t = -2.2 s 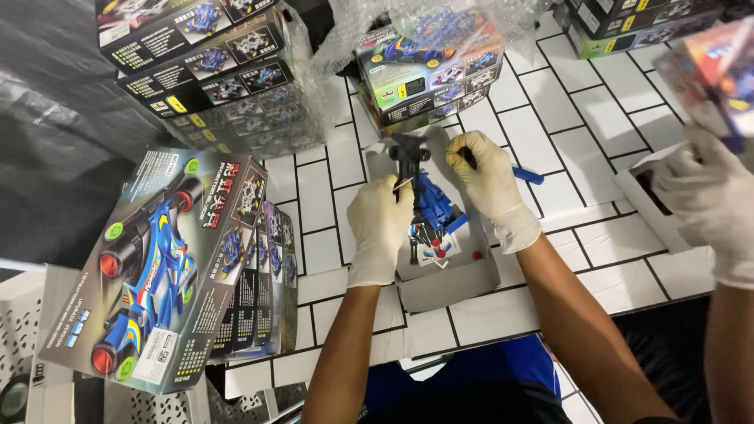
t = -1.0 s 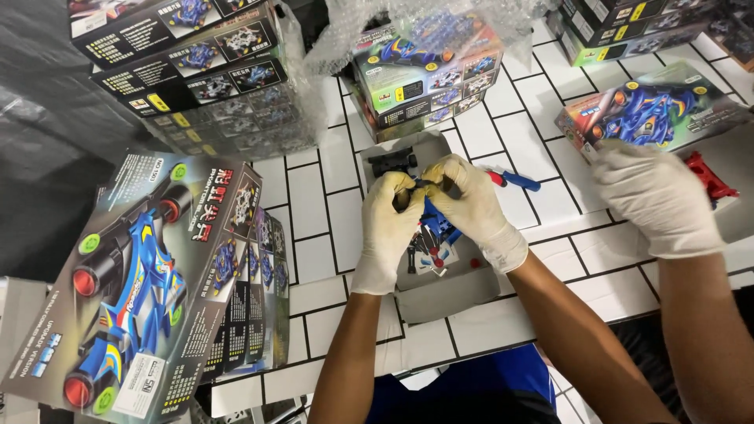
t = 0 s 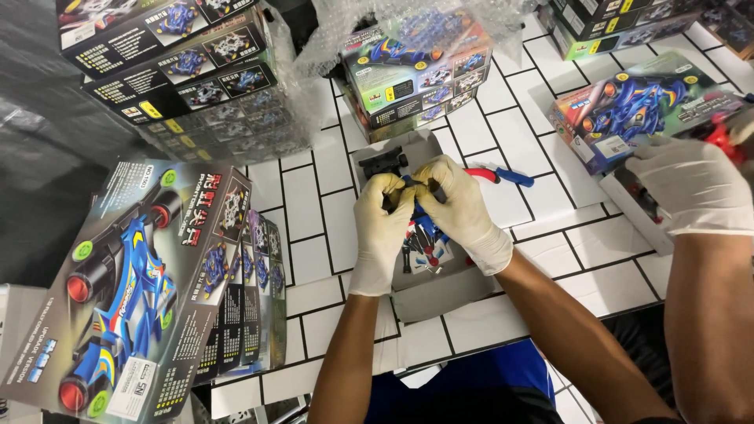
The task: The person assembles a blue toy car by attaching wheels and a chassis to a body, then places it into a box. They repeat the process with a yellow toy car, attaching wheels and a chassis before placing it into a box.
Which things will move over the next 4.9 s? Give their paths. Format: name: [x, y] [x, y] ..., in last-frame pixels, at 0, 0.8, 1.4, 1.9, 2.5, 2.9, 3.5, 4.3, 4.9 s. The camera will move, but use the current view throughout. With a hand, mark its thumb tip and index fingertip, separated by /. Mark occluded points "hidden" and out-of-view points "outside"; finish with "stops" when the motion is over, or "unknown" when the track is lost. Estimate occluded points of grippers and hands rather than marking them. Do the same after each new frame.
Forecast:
black toy car chassis: [386, 167] [386, 167] [386, 167] [386, 167] [392, 195] stops
small dark-handled screwdriver: [434, 188] [442, 177] hidden hidden hidden [440, 155] [419, 226] [440, 246] [445, 249]
small black toy wheel: hidden hidden hidden hidden [400, 234] [384, 268] [394, 232] [404, 250] [415, 261]
left hand: [409, 192]/[400, 187] [416, 198]/[415, 179] [399, 196]/[404, 166] [417, 193]/[404, 173] [419, 234]/[399, 243] [404, 264]/[385, 240] [411, 248]/[393, 226] [411, 252]/[406, 244] [428, 255]/[420, 239]
right hand: [418, 185]/[422, 184] [438, 175]/[433, 170] [420, 175]/[430, 173] [429, 175]/[439, 140] [414, 212]/[408, 215] [423, 161]/[420, 160] [402, 234]/[397, 220] [421, 243]/[424, 243] [445, 245]/[437, 245]

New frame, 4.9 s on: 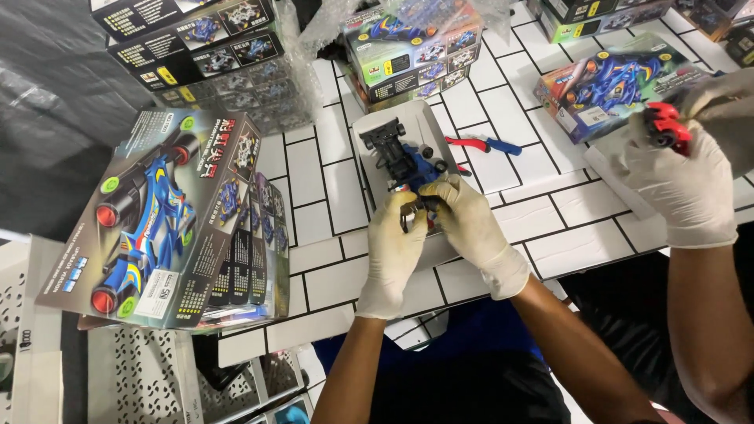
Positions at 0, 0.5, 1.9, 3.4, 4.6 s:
black toy car chassis: [392, 151] [392, 151] [406, 231] [410, 182] [417, 180]
small dark-handled screwdriver: [436, 203] hidden hidden [424, 154] [443, 145]
left hand: [421, 210]/[413, 195] [391, 198]/[380, 189] [394, 208]/[393, 202] [384, 179]/[390, 172] [400, 186]/[371, 151]
right hand: [436, 199]/[429, 198] [432, 185]/[426, 163] [399, 187]/[401, 191] [398, 156]/[407, 163] [432, 153]/[430, 138]

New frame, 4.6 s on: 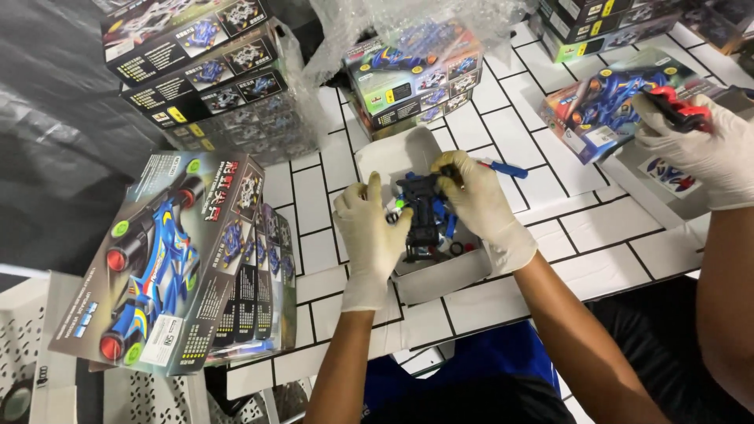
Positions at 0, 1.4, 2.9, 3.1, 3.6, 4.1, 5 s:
black toy car chassis: [421, 216] [409, 226] stops
small dark-handled screwdriver: [449, 173] [426, 190] hidden hidden hidden [463, 135] [428, 212]
small black toy wheel: hidden hidden hidden hidden [381, 235] [330, 266] [382, 227]
left hand: [406, 214]/[377, 180] [402, 197]/[398, 187] [412, 247]/[392, 229] [398, 238]/[389, 224] [401, 241]/[383, 228] [359, 249]/[336, 240] [394, 222]/[390, 212]
right hand: [438, 181]/[435, 166] [413, 189]/[416, 185] [426, 189]/[421, 185] [430, 192]/[428, 192] [398, 225]/[397, 227] [439, 139]/[438, 135] [402, 216]/[402, 202]

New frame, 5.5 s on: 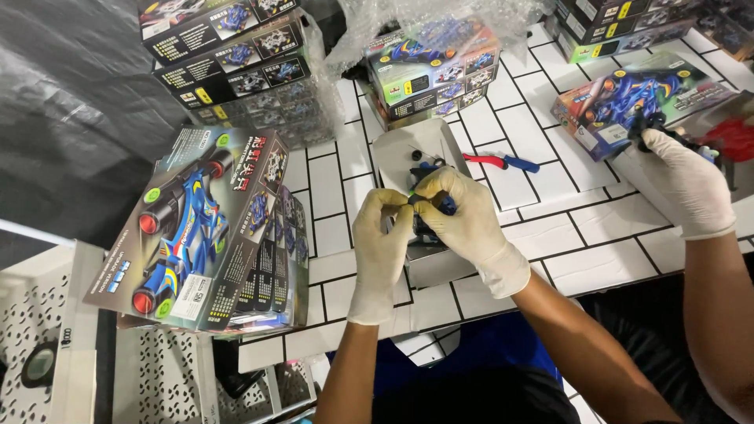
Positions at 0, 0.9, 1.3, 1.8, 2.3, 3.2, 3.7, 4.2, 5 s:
black toy car chassis: [424, 212] [424, 212] [427, 191] [432, 172] [423, 179] [411, 189] [411, 189] [411, 184] [422, 181]
small dark-handled screwdriver: [441, 203] [436, 182] [444, 171] [454, 155] hidden hidden hidden hidden hidden
small black toy wheel: [398, 208] [392, 190] [389, 156] stops
left hand: [411, 211]/[407, 205] [406, 179]/[402, 171] [405, 188]/[400, 179] [432, 197]/[420, 173] [430, 203]/[420, 181] [424, 209]/[414, 188] [420, 205]/[413, 183] [411, 207]/[403, 185] [421, 206]/[414, 186]
right hand: [418, 202]/[422, 196] [425, 186]/[413, 169] [439, 180]/[437, 162] [443, 170]/[451, 149] [428, 178]/[432, 169] [421, 183]/[421, 181] [420, 189]/[418, 180] [419, 188]/[415, 178] [426, 187]/[418, 180]

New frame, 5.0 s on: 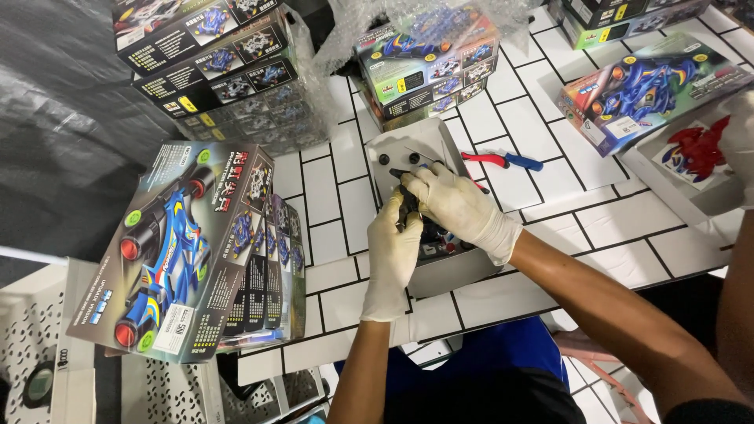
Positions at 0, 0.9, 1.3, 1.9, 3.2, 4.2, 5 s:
black toy car chassis: [408, 203] [413, 210] [415, 196] [414, 151] [437, 160] [402, 148] [406, 194]
left hand: [417, 212]/[409, 191] [423, 215]/[416, 196] [413, 203]/[405, 186] [394, 189]/[380, 156] [418, 196]/[412, 165] [392, 176]/[365, 147] [429, 204]/[417, 171]
right hand: [422, 192]/[413, 186] [420, 192]/[412, 187] [434, 178]/[426, 170] [441, 169]/[437, 167] [442, 171]/[441, 174] [438, 202]/[437, 182] [449, 172]/[443, 171]

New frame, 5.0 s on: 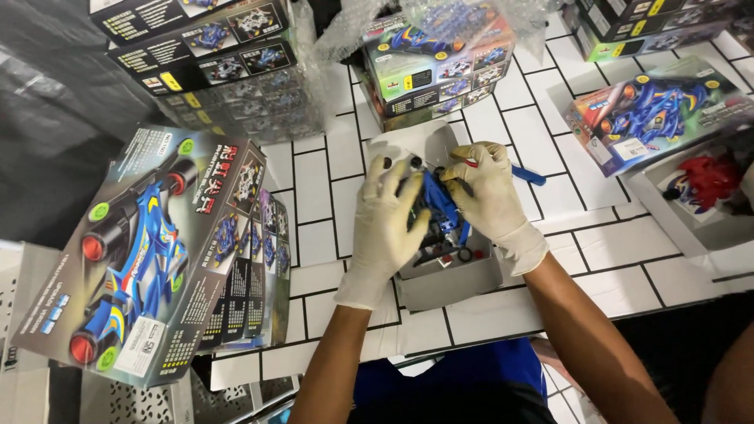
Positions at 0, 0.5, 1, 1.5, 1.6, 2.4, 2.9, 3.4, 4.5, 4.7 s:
black toy car chassis: [415, 214] [439, 231] [439, 231] [439, 231] [439, 231] [439, 231] [443, 249] [451, 260] [444, 207] [443, 220]
blue toy car body: [438, 203] [438, 202] [442, 195] [456, 194] [456, 194] [415, 207] [421, 230] [425, 241] [417, 202] [432, 207]
left hand: [429, 214]/[420, 178] [444, 223]/[426, 189] [461, 220]/[422, 177] [454, 229]/[442, 197] [451, 226]/[446, 198] [412, 204]/[400, 187] [421, 206]/[412, 182] [416, 208]/[419, 188] [416, 181]/[410, 150] [419, 184]/[412, 159]
right hand: [451, 181]/[446, 180] [454, 186]/[455, 176] [456, 185]/[463, 182] [465, 164]/[468, 163] [467, 162]/[469, 163] [460, 166]/[463, 166] [459, 169]/[461, 168] [459, 172]/[459, 170] [460, 167]/[460, 167] [467, 164]/[465, 164]

